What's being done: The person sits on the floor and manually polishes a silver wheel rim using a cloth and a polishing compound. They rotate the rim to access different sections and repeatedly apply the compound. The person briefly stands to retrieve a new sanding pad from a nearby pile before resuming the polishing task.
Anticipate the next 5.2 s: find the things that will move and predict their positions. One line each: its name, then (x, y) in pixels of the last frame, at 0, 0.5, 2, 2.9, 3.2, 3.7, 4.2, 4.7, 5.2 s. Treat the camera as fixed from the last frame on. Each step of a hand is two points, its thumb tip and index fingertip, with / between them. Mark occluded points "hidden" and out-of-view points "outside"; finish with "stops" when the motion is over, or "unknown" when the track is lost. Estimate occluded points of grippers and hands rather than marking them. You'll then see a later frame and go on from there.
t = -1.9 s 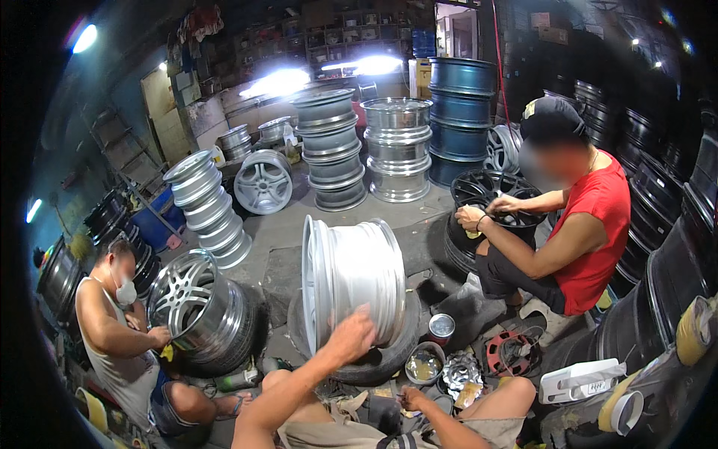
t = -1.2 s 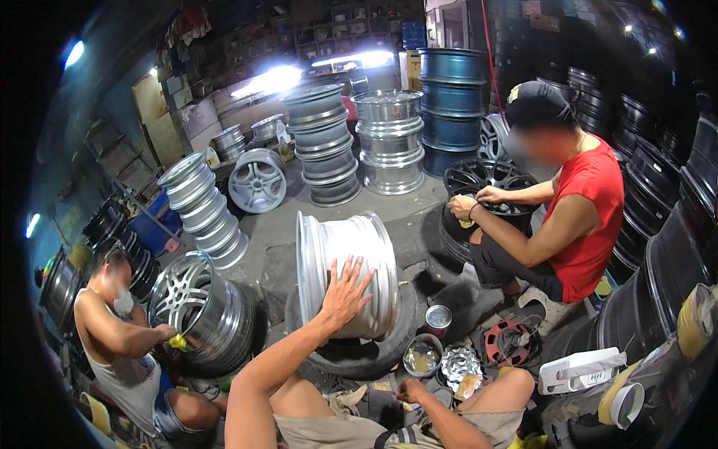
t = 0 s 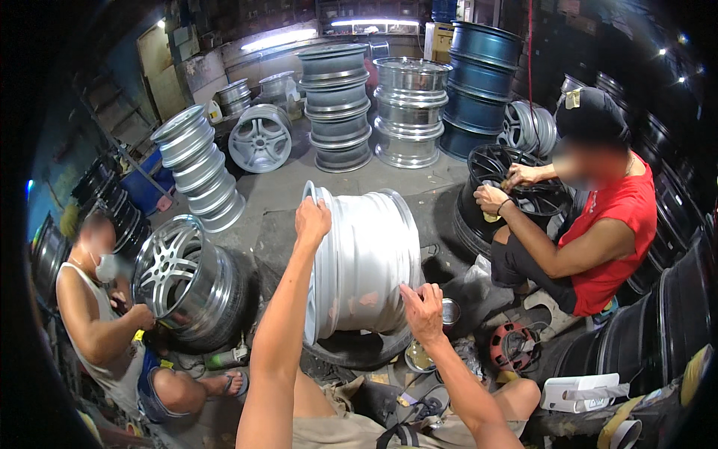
beige wiping cloth: (342, 394) (342, 394) (342, 394) (342, 394) (342, 394) (340, 389) (342, 354) (365, 250) (387, 305)
small dark sandpaper piece: (403, 285) (394, 274) (403, 274) (409, 315) (432, 329) (422, 336) (423, 344) (425, 348) (412, 350)
left hand: (322, 199)/(314, 204) (321, 200)/(316, 206) (326, 202)/(320, 206) (320, 195)/(310, 195) (402, 310)/(395, 308) (333, 398)/(332, 392) (354, 330)/(353, 318) (379, 211)/(382, 195) (378, 293)/(398, 281)
right hand: (406, 295)/(405, 285) (406, 288)/(398, 274) (407, 281)/(406, 274) (413, 323)/(412, 316) (433, 339)/(434, 331) (421, 343)/(423, 339) (421, 347)/(423, 342) (422, 349)/(425, 346) (409, 351)/(411, 348)

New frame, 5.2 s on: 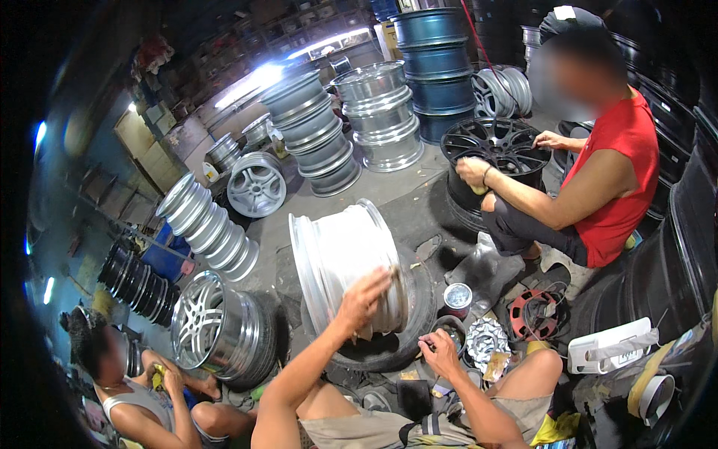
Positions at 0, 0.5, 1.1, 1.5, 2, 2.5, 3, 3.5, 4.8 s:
beige wiping cloth: (384, 305) (374, 279) (388, 315) (374, 378) (386, 391) stops
left hand: (375, 297)/(389, 281) (356, 254)/(368, 236) (375, 308)/(389, 290) (385, 360)/(387, 358) (379, 273)/(377, 260) (489, 403)/(490, 398) (482, 407)/(481, 404) (301, 374)/(312, 380) (357, 239)/(342, 227)
right hand: (423, 344)/(424, 340) (421, 347)/(423, 344) (418, 349)/(420, 346) (419, 351)/(422, 348) (418, 355)/(421, 352) (415, 386)/(415, 382) (433, 391)/(435, 386) (415, 398)/(423, 396) (419, 392)/(423, 389)

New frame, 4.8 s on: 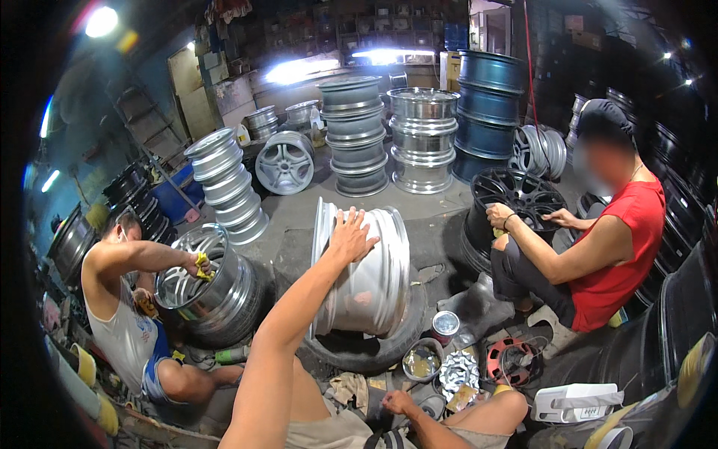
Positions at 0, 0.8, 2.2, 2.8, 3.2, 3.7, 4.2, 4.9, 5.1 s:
silver painted wheel rim: (359, 269) (364, 272) (357, 259) (353, 256) (354, 258) (359, 262) stops
small dark sandpaper piece: hidden (432, 318) (435, 327) (429, 369) (428, 366) (420, 370) (417, 366) (416, 357) (423, 351)
left hand: (378, 240)/(367, 225) (333, 210)/(328, 216) (333, 249)/(332, 259) (332, 245)/(331, 254) (330, 245)/(328, 253) (342, 262)/(350, 249) (348, 273)/(360, 259) (408, 368)/(406, 359) (417, 367)/(415, 356)
right hand: (381, 403)/(385, 401) (428, 318)/(430, 321) (430, 323)/(435, 324) (433, 370)/(434, 371) (426, 369)/(432, 365) (415, 377)/(419, 371) (413, 373)/(417, 365) (416, 360)/(425, 354) (423, 355)/(431, 348)

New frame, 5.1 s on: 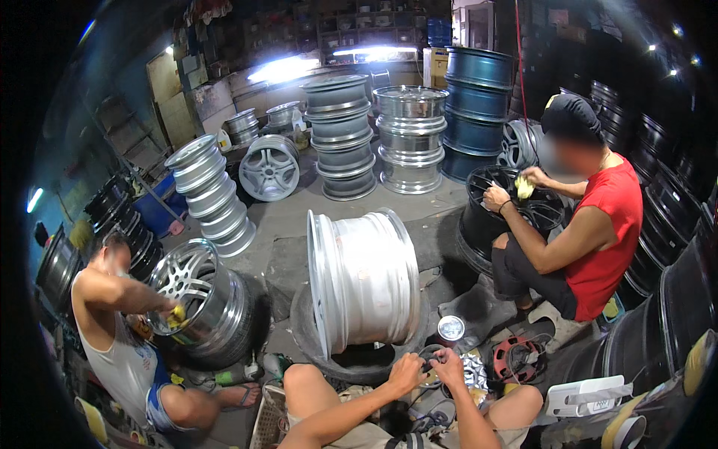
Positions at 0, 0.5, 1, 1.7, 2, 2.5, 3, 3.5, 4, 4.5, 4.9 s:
beige wiping cloth: (355, 394) (355, 394) (355, 394) (355, 394) (355, 394) (360, 408) (378, 407) (308, 224) (322, 211) (325, 213) (329, 215)
small dark sandpaper piece: (429, 358) (420, 363) (417, 360) (415, 360) (408, 368) (416, 373) (417, 370) (411, 328) (363, 273) (363, 262) (375, 284)
left hand: (426, 375)/(422, 364) (416, 365)/(412, 366) (415, 359)/(412, 361) (412, 358)/(412, 360) (404, 363)/(403, 368) (355, 408)/(352, 401) (388, 397)/(383, 397) (305, 238)/(303, 226) (328, 223)/(311, 212) (330, 226)/(316, 214) (336, 225)/(322, 214)
right hand: (430, 362)/(437, 355) (424, 359)/(428, 359) (421, 361)/(423, 362) (420, 360)/(419, 362) (413, 363)/(410, 366) (413, 374)/(417, 372) (417, 370)/(420, 367) (411, 338)/(412, 327) (369, 283)/(367, 274) (372, 276)/(371, 268) (378, 286)/(376, 278)

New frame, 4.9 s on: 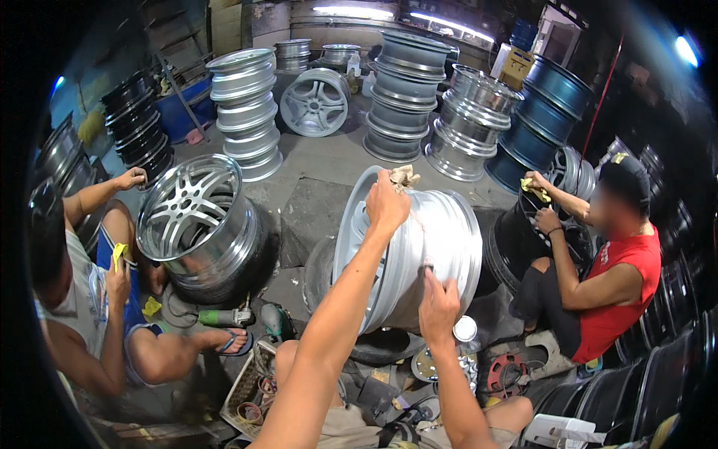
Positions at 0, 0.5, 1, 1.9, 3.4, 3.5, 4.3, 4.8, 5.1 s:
beige wiping cloth: (402, 177) (382, 193) (383, 326) (381, 164) (387, 165) stops
small dark sandpaper piece: (427, 268) (454, 294) (459, 337) (420, 249) (416, 259) (415, 250) (412, 268) (419, 237) (424, 237)
left hand: (401, 189)/(388, 172) (413, 198)/(413, 190) (376, 340)/(387, 329) (391, 186)/(377, 181) stops
right hand: (430, 272)/(431, 263) (459, 304)/(457, 296) (464, 340)/(460, 336) (418, 270)/(425, 254) (416, 280)/(417, 265) (415, 278)/(416, 262) (411, 288)/(413, 271) (417, 267)/(420, 250) (419, 267)/(423, 250)

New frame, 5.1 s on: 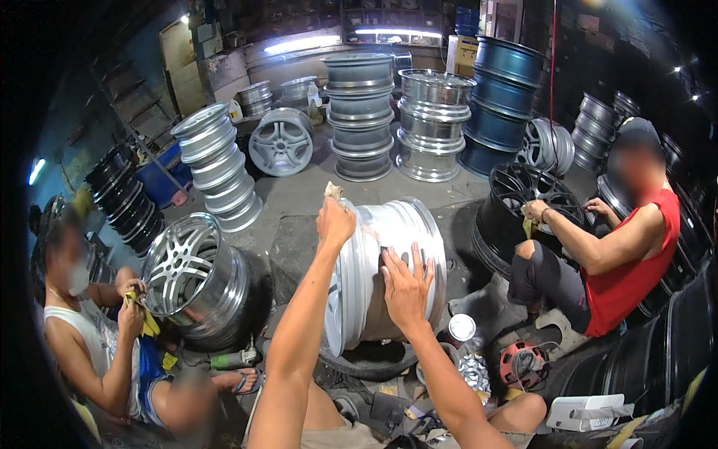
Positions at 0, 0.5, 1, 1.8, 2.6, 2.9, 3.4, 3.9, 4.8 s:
small dark sandpaper piece: (385, 250) (390, 271) (387, 268) (390, 260) (381, 278) (378, 275) (382, 258) (391, 271) (381, 281)
right hand: (387, 280)/(387, 263) (390, 292)/(391, 276) (390, 286)/(391, 270) (393, 281)/(392, 264) (384, 292)/(383, 275) (381, 294)/(380, 278) (386, 284)/(385, 268) (390, 287)/(391, 270) (383, 295)/(382, 279)

